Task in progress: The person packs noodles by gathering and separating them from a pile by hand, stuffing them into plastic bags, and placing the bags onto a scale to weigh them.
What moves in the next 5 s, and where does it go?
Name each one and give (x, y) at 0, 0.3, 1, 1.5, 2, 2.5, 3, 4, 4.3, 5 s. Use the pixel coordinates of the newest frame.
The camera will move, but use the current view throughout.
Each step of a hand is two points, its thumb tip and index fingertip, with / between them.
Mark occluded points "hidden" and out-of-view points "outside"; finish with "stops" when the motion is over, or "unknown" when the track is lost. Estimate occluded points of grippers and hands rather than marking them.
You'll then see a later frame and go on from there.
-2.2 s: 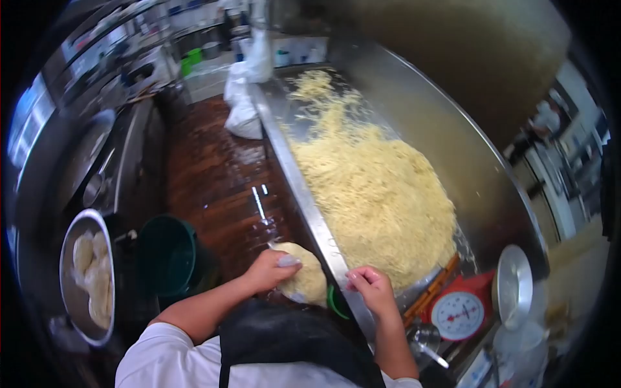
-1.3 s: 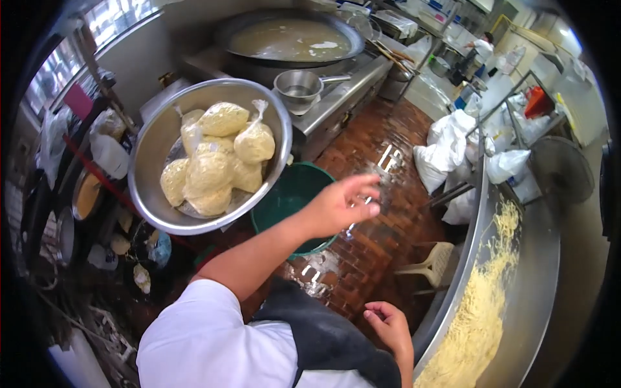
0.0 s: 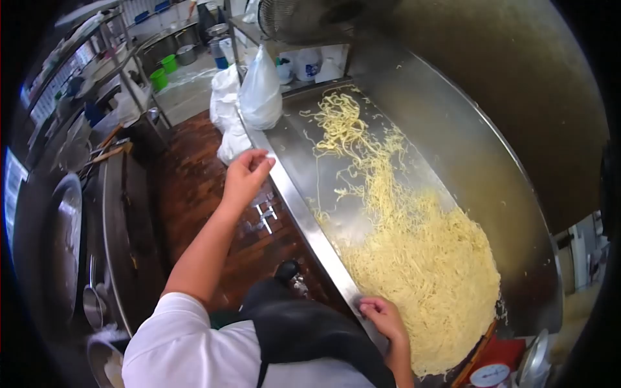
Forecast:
clear plastic bag: hidden (257, 89) (244, 36) (357, 195) (380, 233) (342, 194) (323, 199) (301, 192) (299, 195) (312, 193)
left hand: (272, 163)/(266, 156) (261, 116)/(245, 103) (216, 29)/(218, 27) (315, 174)/(358, 150) (368, 195)/(378, 193) (331, 143)/(335, 140) (307, 152)/(312, 148) (273, 156)/(279, 152) (271, 157)/(275, 154) (295, 152)/(300, 149)
right hand: (362, 308)/(361, 303) (342, 279)/(344, 274) (334, 242)/(340, 237) (383, 187)/(376, 188) (416, 238)/(404, 241) (382, 290)/(403, 268) (437, 244)/(449, 240) (446, 225)/(447, 230) (406, 208)/(405, 204) (447, 202)/(446, 199)

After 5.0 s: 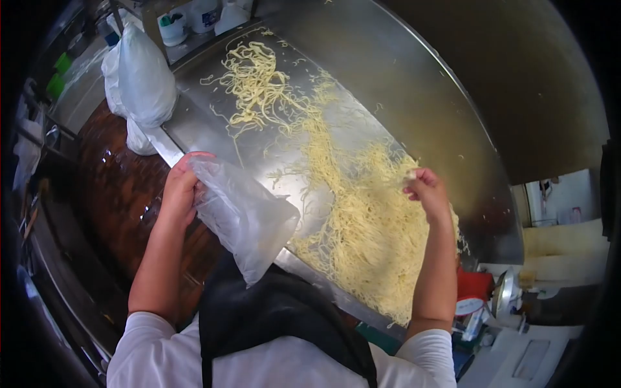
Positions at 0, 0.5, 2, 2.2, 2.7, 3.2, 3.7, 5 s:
clear plastic bag: (245, 215) (251, 224) (219, 224) (204, 234) (191, 241) (255, 225) (248, 234) (209, 208)
thick noodle strand: hidden hidden (416, 117) (312, 38) hidden hidden hidden hidden
left hand: (206, 166)/(211, 157) (215, 173)/(221, 161) (188, 187)/(193, 175) (170, 195)/(173, 186) (171, 193)/(176, 186) (237, 173)/(246, 163) (233, 178)/(240, 171) (187, 156)/(196, 151)
right hand: (410, 181)/(409, 176) (405, 216)/(406, 213) (473, 83)/(459, 74) (338, 11)/(336, 13) (317, 196)/(318, 186) (374, 247)/(386, 219) (407, 213)/(417, 199) (350, 202)/(357, 179)

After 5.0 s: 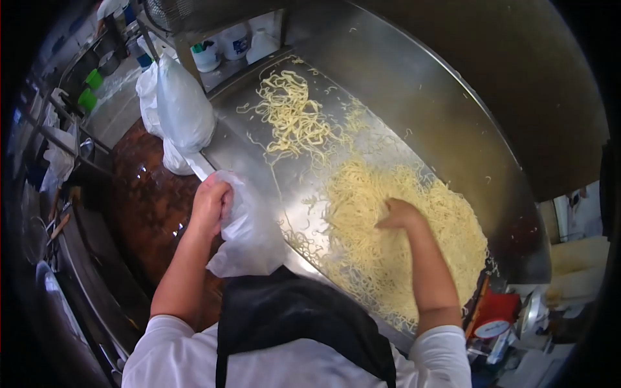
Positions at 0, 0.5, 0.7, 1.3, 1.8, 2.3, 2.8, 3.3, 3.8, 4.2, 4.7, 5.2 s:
clear plastic bag: (247, 231) (302, 125) (316, 112) (400, 185) (332, 218) (321, 206) (330, 215) (320, 212) (339, 209) (336, 218) (343, 247) (307, 220)
portion of yellow noodles: (367, 213) (351, 219) (382, 210) (389, 199) (343, 231) (351, 223) (338, 205) (325, 209) (327, 204) (336, 226) (353, 244) (314, 222)
left hand: (228, 183)/(236, 179) (269, 109)/(276, 113) (288, 106)/(296, 108) (365, 210)/(360, 187) (346, 195)/(351, 190) (356, 234)/(361, 216) (329, 201)/(332, 191) (305, 198)/(313, 179) (372, 236)/(391, 232) (330, 180)/(334, 175) (350, 235)/(346, 225) (292, 208)/(288, 196)
right hand: (381, 227)/(388, 205) (361, 233)/(366, 216) (384, 218)/(397, 198) (410, 185)/(394, 173) (360, 211)/(355, 196) (360, 233)/(361, 217) (438, 244)/(442, 234) (415, 239)/(428, 219) (327, 218)/(327, 203) (361, 243)/(365, 220) (445, 230)/(448, 223) (438, 236)/(449, 221)

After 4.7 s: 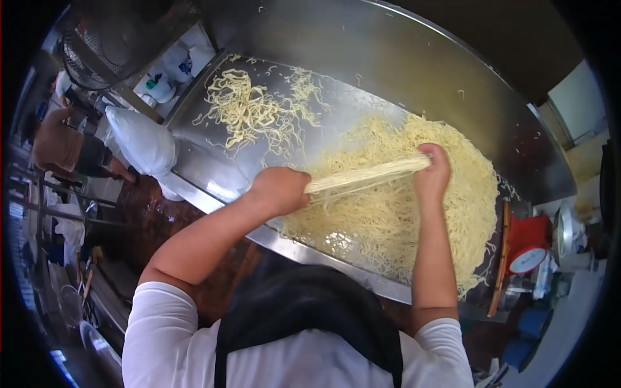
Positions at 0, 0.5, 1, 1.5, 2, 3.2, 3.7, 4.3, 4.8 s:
clear plastic bag: (303, 211) (267, 197) (245, 192) (258, 194) (298, 209) (231, 184) (266, 198) (315, 212) (308, 204)
portion of yellow noodles: (312, 206) (275, 196) (273, 197) (271, 197) (305, 206) (243, 183) (279, 199) (325, 191) (310, 199)
left hand: (304, 197)/(300, 189) (247, 190)/(243, 180) (275, 189)/(284, 175) (231, 156)/(236, 147) (282, 194)/(280, 182) (276, 166)/(287, 154) (227, 158)/(235, 150) (331, 193)/(336, 183) (292, 198)/(280, 187)
right hand: (420, 161)/(418, 151) (413, 170)/(421, 149) (281, 202)/(278, 186) (306, 213)/(310, 191) (426, 171)/(424, 156) (278, 193)/(277, 180) (311, 212)/(319, 193) (326, 201)/(338, 184) (373, 194)/(382, 203)

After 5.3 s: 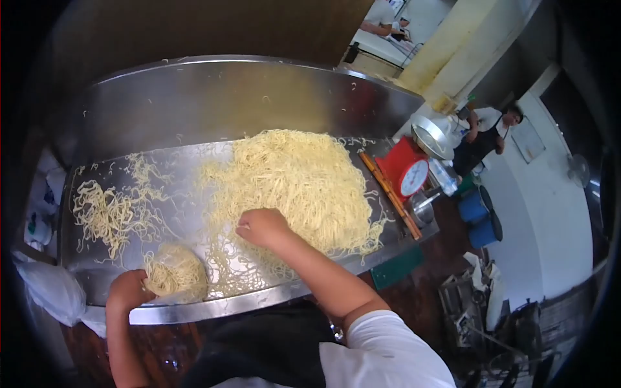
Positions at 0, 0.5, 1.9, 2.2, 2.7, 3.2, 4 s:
clear plastic bag: (179, 272) (181, 275) (295, 268) (303, 269) (309, 258) stops
portion of yellow noodles: (176, 272) (179, 276) (297, 271) (299, 271) (310, 269) (309, 263) (310, 263)
left hand: (154, 299)/(149, 286) (165, 293)/(157, 285) (269, 268)/(263, 259) (274, 280)/(268, 270) (301, 260)/(298, 251) (303, 259)/(303, 250) (296, 255)/(295, 247)
right hand: (241, 231)/(245, 228) (400, 282)/(400, 283) (316, 262)/(304, 231) (318, 253)/(316, 250) (317, 271)/(308, 262) (319, 264)/(308, 246) (323, 251)/(313, 249)

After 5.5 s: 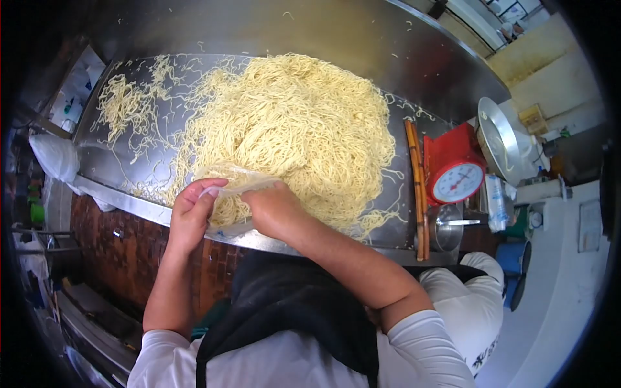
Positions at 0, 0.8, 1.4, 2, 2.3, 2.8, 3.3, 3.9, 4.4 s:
clear plastic bag: (233, 199) (222, 205) (222, 202) (233, 204) (245, 191) (481, 111) (546, 120) (534, 143) (531, 152)
portion of yellow noodles: (229, 207) (214, 185) (220, 204) (234, 203) (254, 197) (445, 144) (530, 128) (522, 148) (522, 154)
left hand: (215, 190)/(225, 183) (232, 206)/(233, 209) (211, 197)/(214, 195) (218, 195)/(229, 177) (188, 195)/(196, 176) outside (560, 67)/(563, 72) (540, 88)/(537, 89) (544, 98)/(535, 96)
right hand: (258, 208)/(248, 200) (230, 196)/(233, 201) (251, 178)/(262, 161) (249, 162)/(240, 159) (294, 150)/(284, 145) (576, 139)/(572, 119) (586, 160)/(587, 154) (567, 167)/(562, 157) (559, 169)/(555, 162)

